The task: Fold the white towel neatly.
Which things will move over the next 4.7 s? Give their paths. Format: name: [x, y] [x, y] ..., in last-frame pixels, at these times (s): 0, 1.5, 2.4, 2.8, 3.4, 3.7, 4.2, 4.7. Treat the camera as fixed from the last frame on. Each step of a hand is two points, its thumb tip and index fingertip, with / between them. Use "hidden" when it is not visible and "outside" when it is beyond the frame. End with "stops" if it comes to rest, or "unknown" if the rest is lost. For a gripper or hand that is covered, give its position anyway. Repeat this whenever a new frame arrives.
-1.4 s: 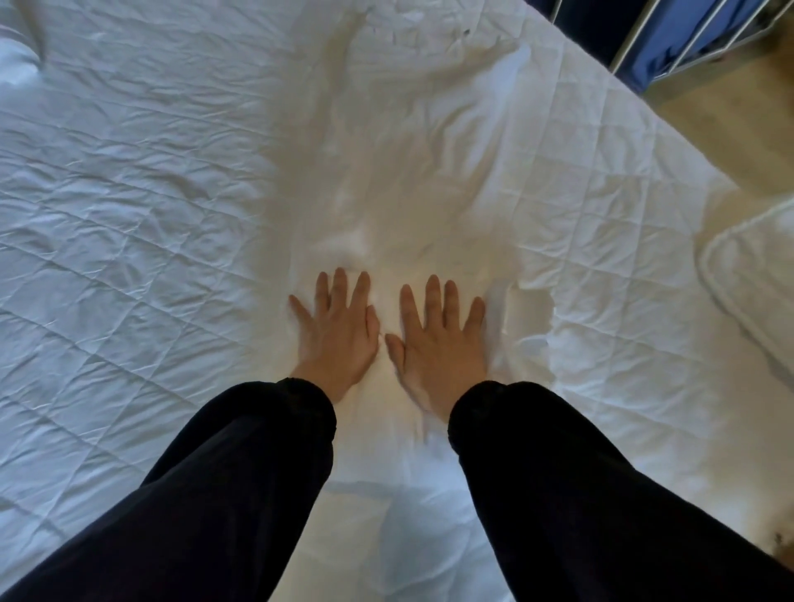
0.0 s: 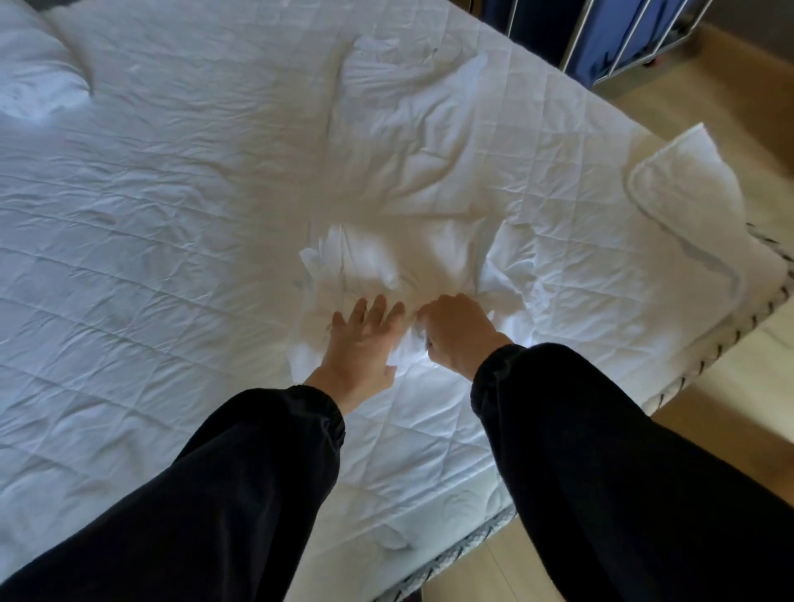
white towel: [409, 248] [425, 193] [420, 187] [422, 195] [420, 200] [427, 202] [436, 291] [461, 384]
left hand: [386, 359]/[397, 301] [421, 229]/[415, 191] [414, 231]/[406, 194] [418, 241]/[407, 204] [403, 292]/[411, 234] [389, 289]/[415, 238] [386, 396]/[420, 335] [390, 481]/[431, 427]
right hand: [428, 328]/[418, 325] [439, 246]/[456, 206] [421, 223]/[426, 188] [421, 253]/[426, 233] [446, 286]/[428, 236] [455, 278]/[431, 248] [454, 389]/[424, 344] [484, 480]/[450, 440]

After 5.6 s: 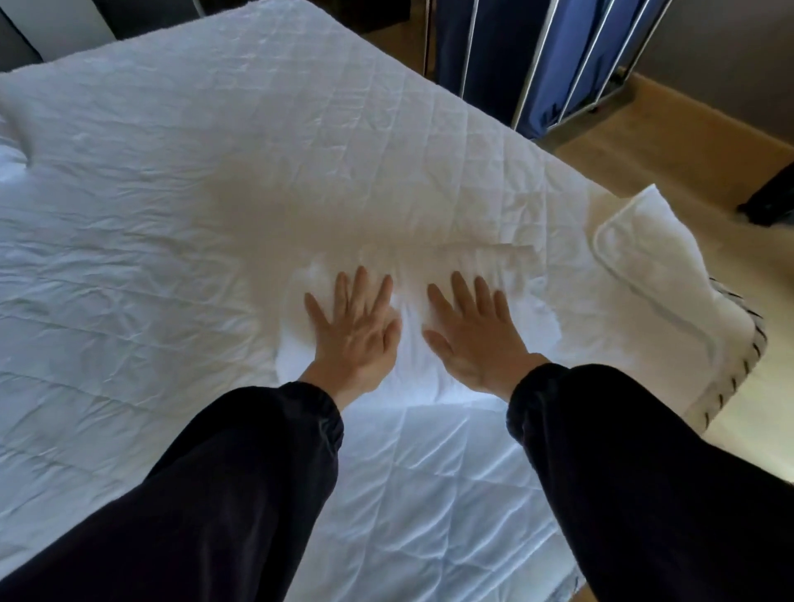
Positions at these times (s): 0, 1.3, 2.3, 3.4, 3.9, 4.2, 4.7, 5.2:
white towel: [416, 325] [416, 317] [415, 292] hidden outside outside outside outside
left hand: [395, 315]/[387, 273] [401, 327]/[386, 290] [387, 358]/[395, 295] outside outside outside outside outside
right hand: [428, 327]/[434, 282] [416, 307]/[436, 273] [444, 324]/[430, 308] unknown

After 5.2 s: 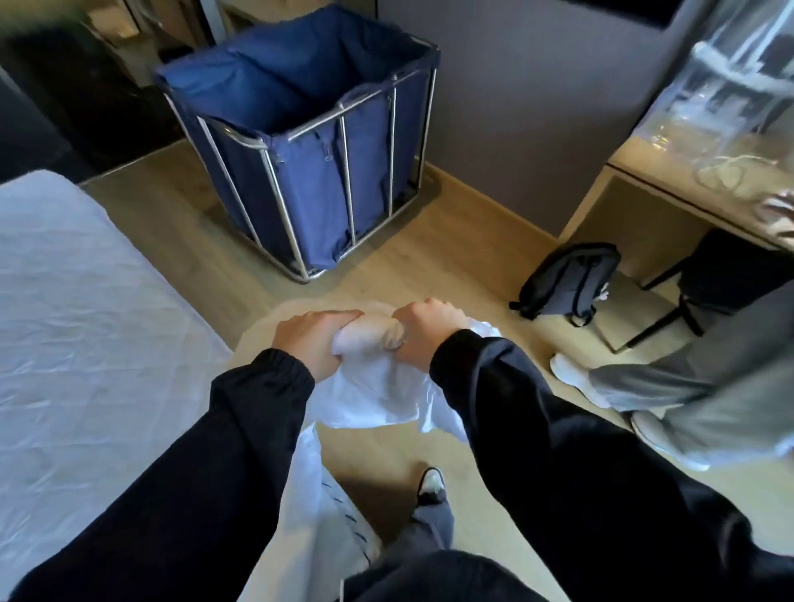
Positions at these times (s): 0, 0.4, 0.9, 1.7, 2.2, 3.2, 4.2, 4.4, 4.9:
white towel: [370, 360] [348, 261] [262, 177] [82, 108] [43, 62] outside outside outside outside
left hand: [335, 349]/[365, 323] [329, 249]/[335, 227] [242, 179]/[246, 155] [59, 115]/[51, 93] [14, 62]/[17, 48] outside outside outside outside
right hand: [394, 344]/[394, 328] [369, 242]/[365, 235] [272, 161]/[273, 158] [92, 92]/[88, 92] [52, 46]/[44, 47] outside outside outside outside

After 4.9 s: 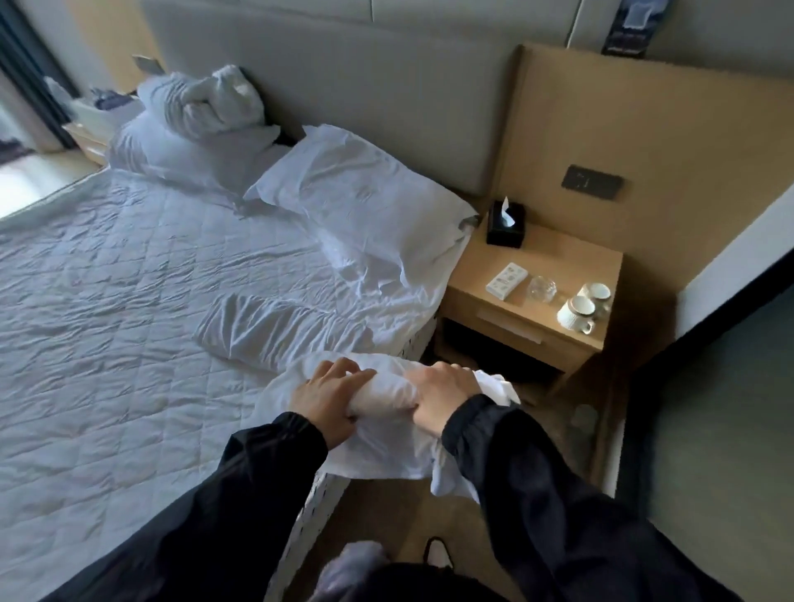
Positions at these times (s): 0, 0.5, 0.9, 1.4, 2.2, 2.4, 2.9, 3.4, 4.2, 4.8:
white towel: [385, 412] [299, 330] [245, 260] [277, 310] [280, 326] [280, 329] [280, 326] [281, 331] [284, 322] [277, 326]
left hand: [353, 410]/[376, 368] [279, 337]/[279, 301] [231, 292]/[229, 257] [293, 331]/[280, 323] [267, 327]/[248, 319] [267, 330]/[247, 323] [261, 323]/[244, 319] [296, 382]/[276, 339] [269, 367]/[268, 326] [239, 365]/[246, 339]
right hand: [419, 400]/[410, 386] [321, 300]/[311, 297] [269, 247]/[259, 246] [314, 317]/[302, 316] [281, 322]/[270, 308] [282, 326]/[270, 312] [272, 317]/[265, 307] [245, 308]/[260, 302] [279, 298]/[288, 281] [288, 302]/[299, 294]

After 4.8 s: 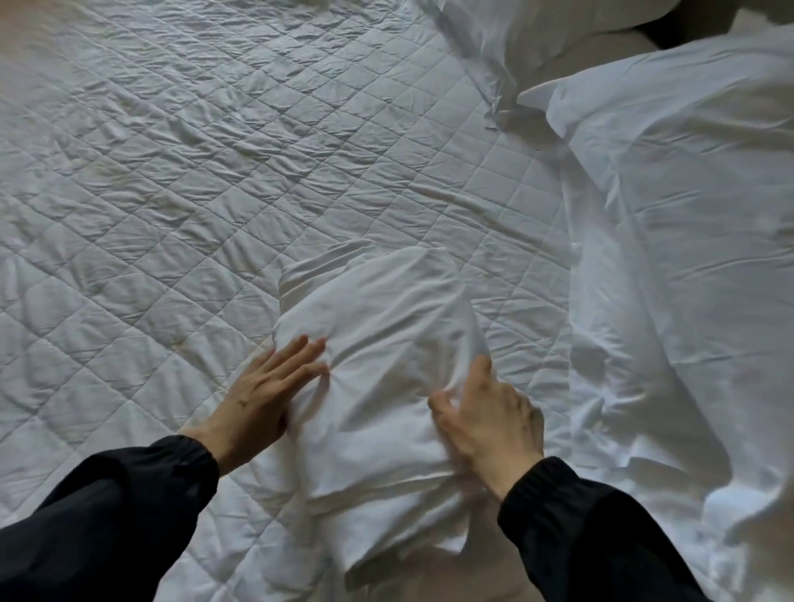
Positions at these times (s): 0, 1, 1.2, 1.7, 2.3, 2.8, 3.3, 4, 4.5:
white towel: [387, 397] [385, 387] [389, 382] [388, 386] [391, 389] [399, 379] [441, 365] [478, 331] [483, 317]
folded white sheet: [320, 271] [320, 271] [320, 271] [320, 271] [320, 271] [320, 271] [358, 296] [372, 279] [365, 274]
left hand: [283, 398]/[325, 366] [379, 396]/[375, 346] [383, 395]/[379, 344] [378, 397]/[369, 346] [286, 421]/[348, 368] [331, 401]/[370, 399] [372, 382]/[446, 328] [428, 369]/[499, 297] [422, 362]/[471, 314]
right hand: [441, 380]/[477, 375] [393, 385]/[415, 336] [399, 377]/[420, 329] [395, 378]/[415, 329] [299, 465]/[351, 437] [388, 448]/[399, 419] [416, 417]/[477, 350] [451, 396]/[509, 347] [452, 392]/[490, 354]

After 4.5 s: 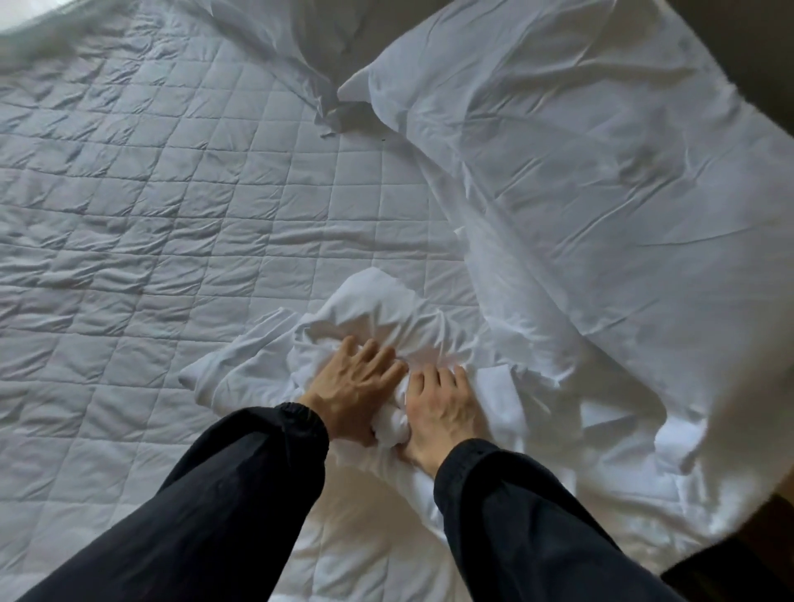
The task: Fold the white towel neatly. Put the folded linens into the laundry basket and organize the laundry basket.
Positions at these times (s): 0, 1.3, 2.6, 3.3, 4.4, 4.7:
white towel: [403, 366] outside hidden hidden hidden hidden
folded white sheet: [267, 370] outside hidden hidden hidden hidden
left hand: [364, 449]/[390, 370] outside unknown
right hand: [407, 462]/[426, 402] outside unknown

